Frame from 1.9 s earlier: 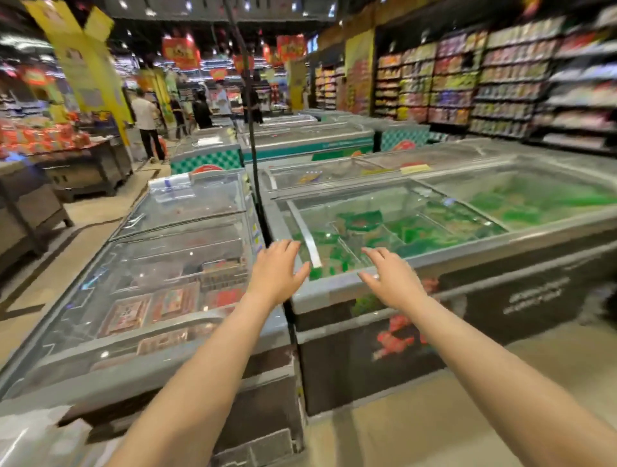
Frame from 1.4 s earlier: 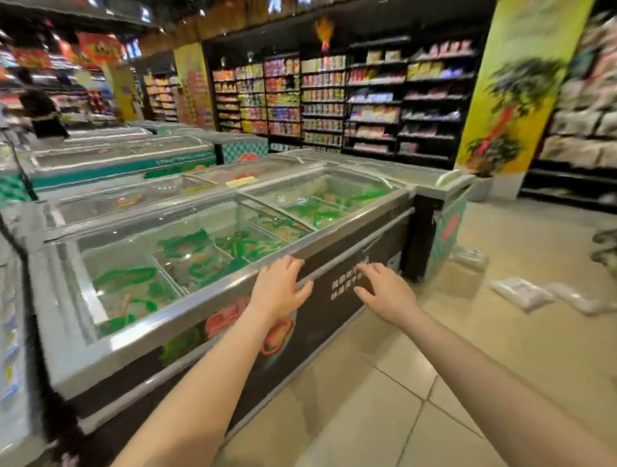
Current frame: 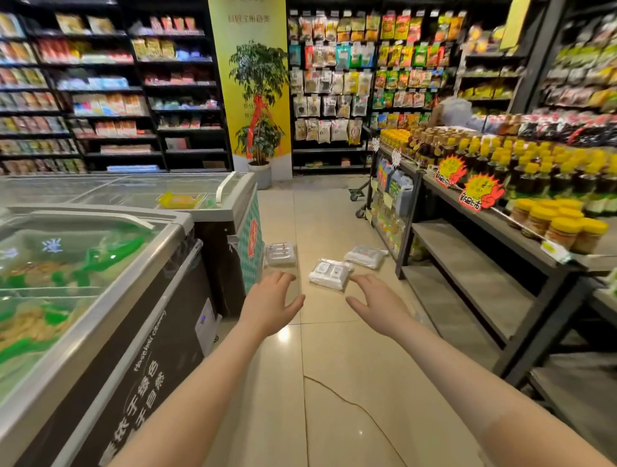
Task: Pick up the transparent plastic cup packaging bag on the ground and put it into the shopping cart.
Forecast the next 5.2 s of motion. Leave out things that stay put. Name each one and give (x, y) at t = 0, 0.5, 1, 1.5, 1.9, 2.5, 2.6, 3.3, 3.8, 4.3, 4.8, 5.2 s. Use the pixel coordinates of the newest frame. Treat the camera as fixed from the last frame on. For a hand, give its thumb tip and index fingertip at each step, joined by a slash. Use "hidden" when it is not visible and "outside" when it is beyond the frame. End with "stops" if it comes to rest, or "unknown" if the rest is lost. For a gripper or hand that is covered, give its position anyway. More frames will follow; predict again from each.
clear bag of plastic cups: (331, 273) (331, 273) (331, 273) (331, 273) (331, 273) (331, 273) (331, 273) (330, 273) (334, 243) (344, 206) (344, 197) (343, 213)
left hand: (305, 293)/(295, 273) (308, 256)/(302, 247) (296, 223)/(295, 218) (315, 195)/(312, 191) (318, 191)/(316, 189) (316, 200)/(315, 201) (317, 209)/(317, 210) (323, 267)/(314, 266) (329, 233)/(321, 237) (337, 194)/(331, 201) (340, 186)/(347, 189) (346, 196)/(358, 202)
right hand: (348, 296)/(351, 274) (341, 258)/(344, 246) (329, 226)/(334, 220) (340, 202)/(343, 198) (343, 197)/(346, 194) (342, 209)/(347, 210) (341, 217)/(346, 218) (339, 273)/(345, 279) (344, 244)/(349, 249) (354, 203)/(361, 215) (343, 198)/(349, 206) (333, 214)/(340, 225)

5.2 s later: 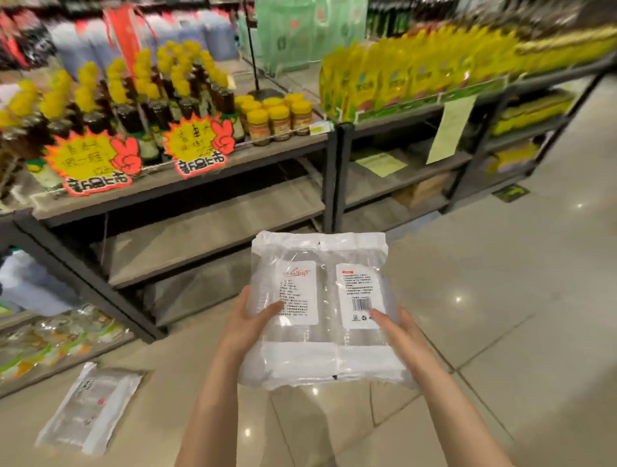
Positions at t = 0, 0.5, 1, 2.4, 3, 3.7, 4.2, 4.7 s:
clear bag of plastic cups: (324, 307) (496, 289) (554, 224) outside outside outside outside outside
left hand: (285, 299)/(263, 287) (456, 271)/(446, 252) (525, 204)/(515, 192) outside outside outside outside outside
right hand: (371, 311)/(379, 300) (546, 306)/(548, 307) (597, 254)/(613, 256) outside outside outside outside outside

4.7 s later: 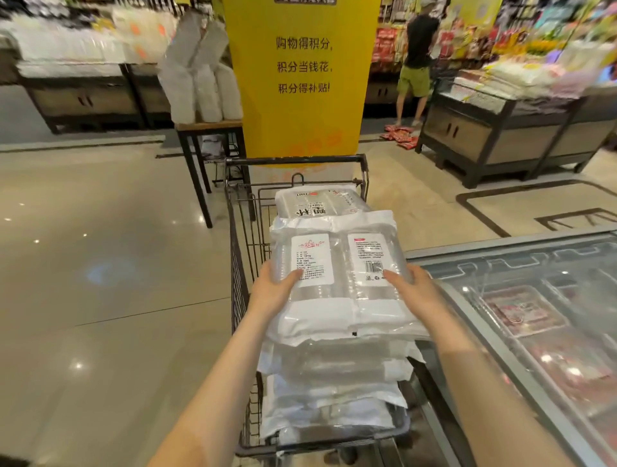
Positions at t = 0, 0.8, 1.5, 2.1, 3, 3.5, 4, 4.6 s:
clear bag of plastic cups: (339, 275) (340, 293) hidden hidden hidden hidden hidden hidden
left hand: (301, 269)/(278, 256) (76, 358)/(40, 337) unknown
right hand: (386, 269)/(400, 265) (210, 300)/(222, 265) outside unknown

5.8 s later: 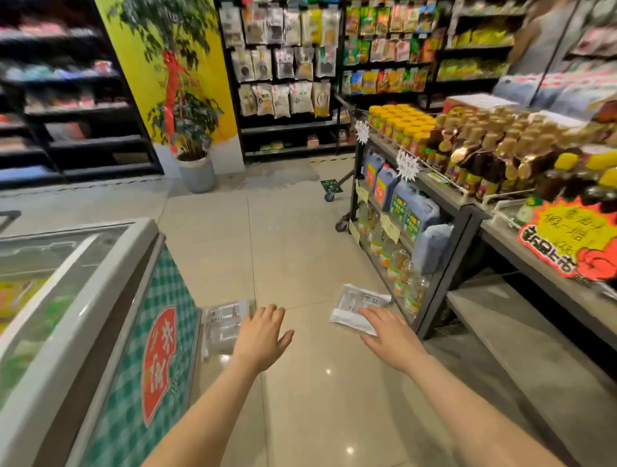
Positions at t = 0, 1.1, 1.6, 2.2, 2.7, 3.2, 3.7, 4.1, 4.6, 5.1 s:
clear bag of plastic cups: (359, 307) (359, 307) (359, 307) (360, 307) (340, 253) (321, 218) (294, 233) (271, 290) outside outside
left hand: (290, 335)/(276, 328) (328, 241)/(323, 244) (337, 278)/(332, 281) (346, 302)/(337, 301) (322, 246)/(311, 249) (305, 216)/(286, 221) (287, 238)/(265, 254) (276, 316)/(260, 339) outside unknown
right hand: (362, 330)/(360, 305) (373, 261)/(379, 256) (372, 289)/(380, 286) (369, 312)/(381, 308) (356, 255)/(365, 250) (341, 215)/(349, 210) (313, 224)/(314, 221) (288, 266)/(274, 260) (269, 451)/(229, 429) outside

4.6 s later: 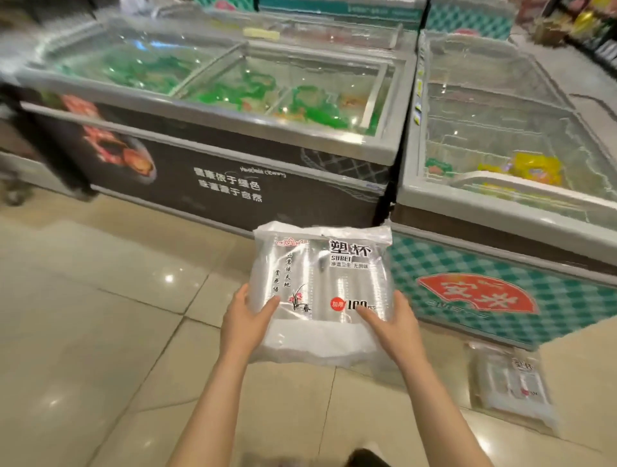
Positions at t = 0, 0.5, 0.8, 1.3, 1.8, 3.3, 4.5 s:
clear bag of plastic cups: (321, 292) (183, 256) (135, 227) (49, 206) outside outside outside
left hand: (276, 295)/(250, 282) (141, 273)/(115, 287) (99, 255)/(74, 267) (6, 224)/outside outside outside outside
right hand: (360, 308)/(385, 288) (215, 248)/(228, 234) (162, 203)/(175, 198) (78, 188)/(91, 180) (1, 172)/(19, 164) outside outside

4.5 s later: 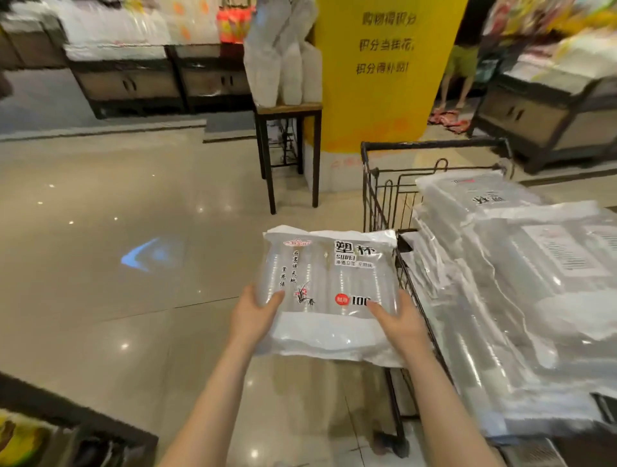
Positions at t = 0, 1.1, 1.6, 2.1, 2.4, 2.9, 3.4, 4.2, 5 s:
clear bag of plastic cups: (328, 293) (467, 144) (499, 172) (491, 160) (487, 158) hidden hidden hidden hidden
left hand: (281, 290)/(257, 283) (431, 127)/(419, 128) (476, 156)/(472, 157) (507, 153)/(517, 148) (561, 199)/(592, 197) outside outside unknown
right hand: (367, 302)/(387, 292) (498, 150)/(527, 154) (514, 175)/(542, 191) (529, 173)/(563, 178) (570, 228)/outside outside unknown

